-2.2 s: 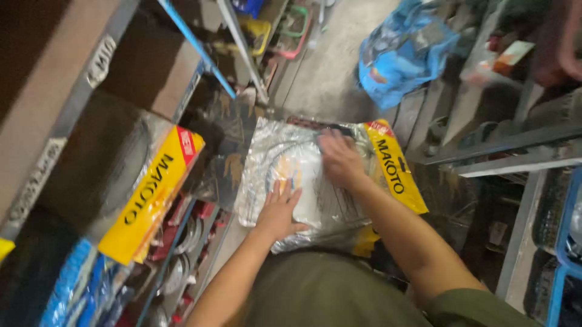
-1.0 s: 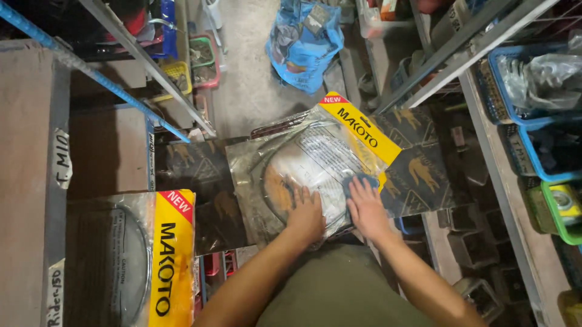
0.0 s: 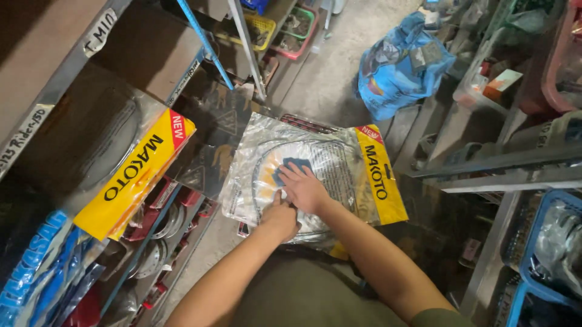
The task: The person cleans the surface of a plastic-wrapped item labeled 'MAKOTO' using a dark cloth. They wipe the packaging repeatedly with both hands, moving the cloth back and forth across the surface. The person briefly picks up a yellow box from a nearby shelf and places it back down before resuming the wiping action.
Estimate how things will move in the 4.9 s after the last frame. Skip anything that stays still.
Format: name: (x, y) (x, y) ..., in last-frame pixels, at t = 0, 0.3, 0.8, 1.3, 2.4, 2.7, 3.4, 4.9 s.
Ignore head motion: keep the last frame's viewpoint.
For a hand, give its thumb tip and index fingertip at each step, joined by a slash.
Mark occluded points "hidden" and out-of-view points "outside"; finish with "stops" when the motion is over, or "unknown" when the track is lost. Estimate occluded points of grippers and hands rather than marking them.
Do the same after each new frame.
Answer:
dark blue cloth: (296, 169) (325, 154) (302, 151) (277, 193) (319, 144) (289, 161) (336, 157) (358, 177)
left hand: (299, 225)/(294, 206) (298, 227)/(294, 202) (288, 223)/(289, 217) (268, 189)/(271, 173) (283, 215)/(280, 188) (292, 216)/(278, 194) (285, 222)/(277, 195) (293, 205)/(287, 178)
right hand: (285, 190)/(280, 175) (316, 161)/(321, 143) (287, 166)/(294, 146) (253, 216)/(258, 203) (309, 162)/(306, 143) (285, 181)/(275, 166) (323, 172)/(329, 154) (341, 186)/(346, 169)

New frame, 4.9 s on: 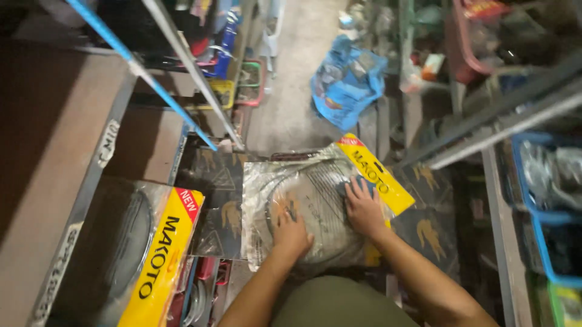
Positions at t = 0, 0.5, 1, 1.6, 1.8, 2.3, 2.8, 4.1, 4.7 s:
dark blue cloth: (359, 188) (307, 185) (329, 171) (329, 228) (320, 238) (354, 204) (326, 175) (276, 186) (329, 231)
left hand: (312, 235)/(296, 212) (316, 240)/(297, 221) (310, 238)/(295, 231) (312, 230)/(296, 226) (311, 231)/(296, 223) (316, 222)/(294, 204) (322, 232)/(305, 217) (279, 252)/(277, 241) (317, 235)/(316, 224)
right hand: (348, 202)/(346, 185) (302, 204)/(293, 191) (321, 188)/(316, 173) (312, 248)/(312, 231) (305, 262)/(300, 247) (340, 217)/(340, 201) (319, 189)/(315, 173) (263, 210)/(258, 199) (318, 261)/(315, 252)

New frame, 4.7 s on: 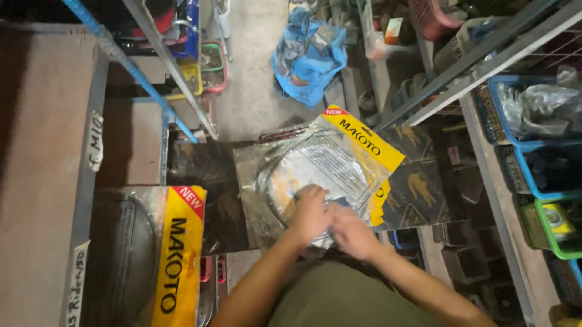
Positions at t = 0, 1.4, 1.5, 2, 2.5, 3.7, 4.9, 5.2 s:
dark blue cloth: (338, 203) (363, 145) (361, 144) (291, 150) (279, 173) (368, 139) (370, 167) (364, 187)
left hand: (331, 208)/(326, 198) (366, 214)/(367, 187) (363, 220)/(369, 193) (268, 212)/(254, 202) (258, 207)/(248, 200) (355, 210)/(340, 182) (351, 209)/(335, 181) (332, 202)/(325, 184)
right hand: (333, 234)/(328, 226) (369, 145)/(365, 129) (358, 148)/(365, 128) (288, 167)/(285, 149) (280, 194)/(273, 176) (362, 148)/(362, 140) (369, 175)/(370, 168) (350, 204)/(354, 188)

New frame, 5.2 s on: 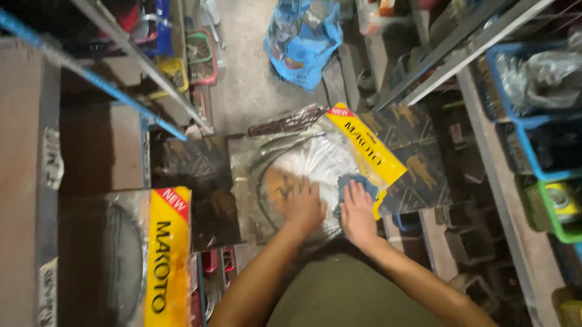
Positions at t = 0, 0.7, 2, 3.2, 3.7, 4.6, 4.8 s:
dark blue cloth: (356, 186) (311, 189) (292, 150) (270, 218) (333, 221) (315, 123) (315, 124)
left hand: (323, 203)/(315, 185) (298, 206)/(295, 191) (334, 219)/(314, 201) (261, 219)/(253, 199) (304, 215)/(282, 198) (329, 203)/(304, 182) (331, 203)/(304, 182)
right hand: (342, 205)/(346, 187) (313, 205)/(303, 184) (301, 170)/(289, 162) (269, 253)/(262, 248) (337, 238)/(330, 222) (313, 129)/(314, 118) (314, 131)/(315, 119)

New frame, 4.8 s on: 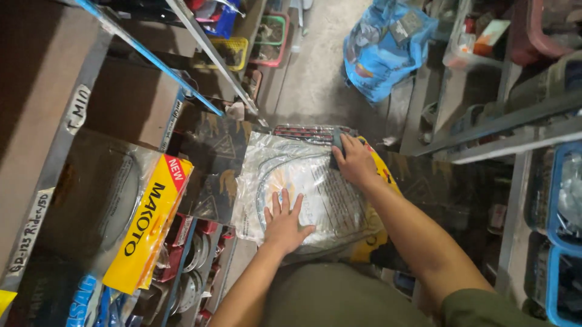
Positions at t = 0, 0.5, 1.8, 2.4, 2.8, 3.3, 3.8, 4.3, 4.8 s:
dark blue cloth: (338, 142) (376, 188) (288, 167) (355, 191) (331, 162) (258, 172) (255, 238) (350, 221) (369, 171)
left hand: (313, 229)/(299, 196) (312, 232)/(299, 196) (276, 224)/(277, 201) (304, 234)/(299, 206) (295, 232)/(290, 209) (226, 204)/(224, 188) (280, 212)/(281, 189) (288, 222)/(286, 198) (295, 220)/(292, 199)
right hand: (333, 149)/(342, 136) (368, 193)/(380, 183) (283, 186)/(279, 165) (348, 200)/(359, 185) (325, 173)/(330, 154) (252, 187)/(250, 170) (243, 244)/(246, 237) (343, 228)/(355, 211) (359, 173)/(373, 168)

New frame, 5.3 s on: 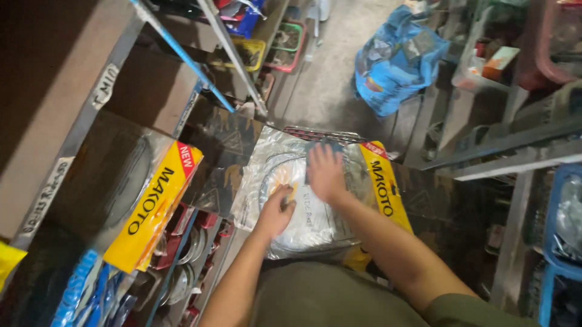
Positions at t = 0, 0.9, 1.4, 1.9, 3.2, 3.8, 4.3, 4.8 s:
dark blue cloth: (324, 151) (353, 167) (281, 214) (341, 225) (288, 194) (364, 193) (306, 221) (343, 227)
left hand: (294, 205)/(292, 192) (270, 202)/(267, 180) (281, 200)/(268, 182) (281, 213)/(266, 181) (280, 190)/(265, 183) (295, 206)/(286, 178) (295, 206)/(288, 178) (299, 229)/(298, 196)
right hand: (309, 168)/(311, 151) (335, 183)/(342, 166) (254, 242)/(258, 219) (326, 239)/(333, 220) (281, 220)/(275, 204) (347, 202)/(362, 187) (287, 238)/(296, 218) (326, 234)/(342, 221)

